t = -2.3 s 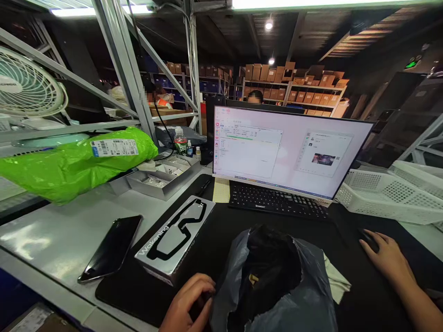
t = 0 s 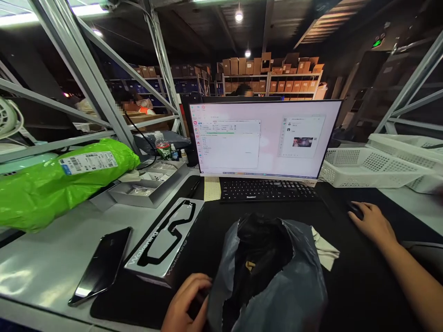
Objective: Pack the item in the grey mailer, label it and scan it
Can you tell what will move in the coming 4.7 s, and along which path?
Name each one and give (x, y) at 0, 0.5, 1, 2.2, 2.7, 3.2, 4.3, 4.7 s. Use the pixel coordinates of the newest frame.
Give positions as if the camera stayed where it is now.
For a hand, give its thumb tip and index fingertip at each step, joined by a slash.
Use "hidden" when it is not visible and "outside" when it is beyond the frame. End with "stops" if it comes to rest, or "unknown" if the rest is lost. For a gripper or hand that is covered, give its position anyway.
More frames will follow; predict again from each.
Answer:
left hand: (210, 292)/(211, 288) (209, 301)/(212, 289) (210, 303)/(212, 291) (207, 305)/(211, 291) (207, 305)/(211, 292) (207, 303)/(212, 294) (206, 305)/(212, 303) (207, 305)/(213, 303)

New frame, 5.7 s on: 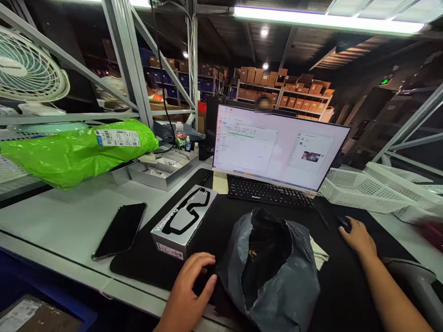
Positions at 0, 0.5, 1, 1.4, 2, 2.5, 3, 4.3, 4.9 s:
grey plastic mailer bag: (270, 267) (267, 267) (235, 235) (233, 250) (256, 256) (274, 251) (252, 242) (265, 261) (261, 260)
left hand: (213, 276)/(216, 266) (233, 288)/(244, 289) (227, 245)/(226, 233) (213, 287)/(183, 252) (253, 284)/(268, 268) (278, 294)/(276, 252) (271, 292)/(268, 256) (259, 237)/(261, 226) (236, 242)/(231, 226)
right hand: (341, 226)/(344, 218) (327, 213)/(329, 208) (323, 224)/(324, 213) (329, 225)/(327, 215) (301, 217)/(296, 208) (228, 184)/(221, 185) (206, 186)/(200, 188) (283, 239)/(286, 231) (300, 237)/(290, 234)

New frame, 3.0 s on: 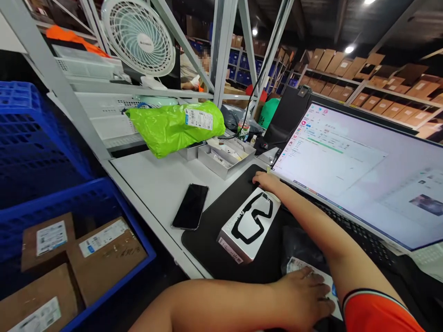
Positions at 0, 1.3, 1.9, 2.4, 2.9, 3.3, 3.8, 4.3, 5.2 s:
grey plastic mailer bag: (311, 275) (326, 308) (329, 310) (312, 304) (314, 302) (314, 297) (314, 297) (311, 298) (311, 297)
slim black marker pen: hidden (397, 326) (402, 330) (335, 321) outside outside outside outside (347, 305)
left hand: outside/(331, 304) (323, 276)/(326, 263) (298, 271)/(290, 246) (310, 329)/(319, 296) (313, 317)/(320, 301) outside/(335, 320) outside outside/(324, 327) outside/(313, 326)
right hand: (261, 185)/(254, 185) (372, 307)/(374, 295) (405, 321)/(379, 301) (332, 308)/(326, 296) (353, 323)/(347, 311) (385, 327)/outside outside (365, 304)/(357, 310) (323, 281)/(323, 291)

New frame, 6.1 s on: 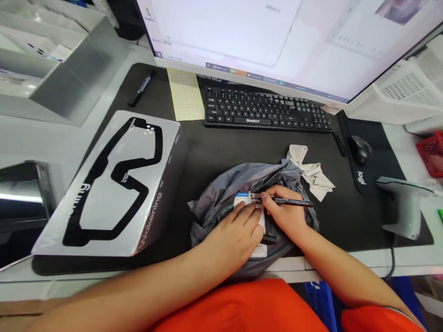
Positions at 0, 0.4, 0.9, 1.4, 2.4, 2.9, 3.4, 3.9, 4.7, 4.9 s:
slim black marker pen: (284, 201) (284, 202) (286, 200) (295, 199) (294, 198) (293, 197) (294, 197) (294, 198) (292, 198) (318, 208)
left hand: (259, 233)/(256, 228) (258, 234)/(256, 231) (259, 235)/(254, 231) (257, 233)/(254, 231) (255, 232)/(254, 231) (255, 232)/(254, 231) (255, 231)/(255, 231) (255, 232)/(254, 231) (256, 232)/(254, 231) (267, 243)/(257, 233)
right hand: (263, 191)/(265, 203) (263, 193)/(264, 204) (264, 191)/(265, 201) (270, 189)/(272, 200) (272, 188)/(273, 200) (272, 187)/(274, 199) (272, 189)/(275, 200) (273, 189)/(277, 201) (273, 190)/(278, 203) (289, 193)/(291, 204)

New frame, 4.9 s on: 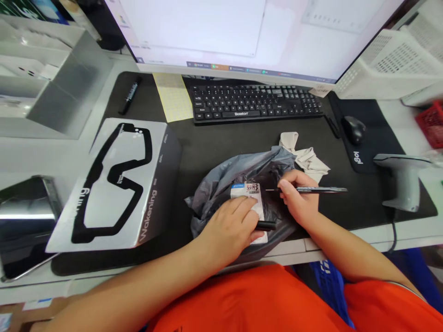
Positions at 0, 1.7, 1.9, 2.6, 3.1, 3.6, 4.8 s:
grey plastic mailer bag: (246, 203) (248, 210) (248, 210) (237, 212) (257, 210) (256, 303) (223, 244)
silver box with glasses print: (114, 184) (114, 184) (114, 184) (114, 184) (114, 184) (114, 184) (421, 183)
slim black marker pen: (308, 190) (291, 234) (297, 231) hidden hidden hidden hidden
left hand: (263, 228)/(253, 220) (267, 245)/(250, 238) (264, 237)/(250, 232) (264, 242)/(257, 227) (214, 240)/(218, 237) outside/(213, 317) (206, 252)/(205, 227)

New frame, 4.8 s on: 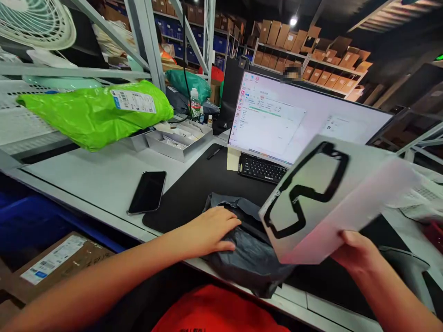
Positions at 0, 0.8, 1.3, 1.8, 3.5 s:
grey plastic mailer bag: (246, 244) (262, 282) (266, 288) (274, 276) (251, 236)
silver box with glasses print: (329, 198) (252, 233) (263, 244) (283, 254) (266, 226)
left hand: (234, 244)/(239, 227) (230, 288)/(223, 272) (233, 263)/(224, 267) (245, 275)/(228, 266) (240, 233)/(229, 229)
right hand: (336, 233)/(296, 219) (278, 262)/(266, 211) (288, 281)/(272, 222) (317, 272)/(275, 227) unknown

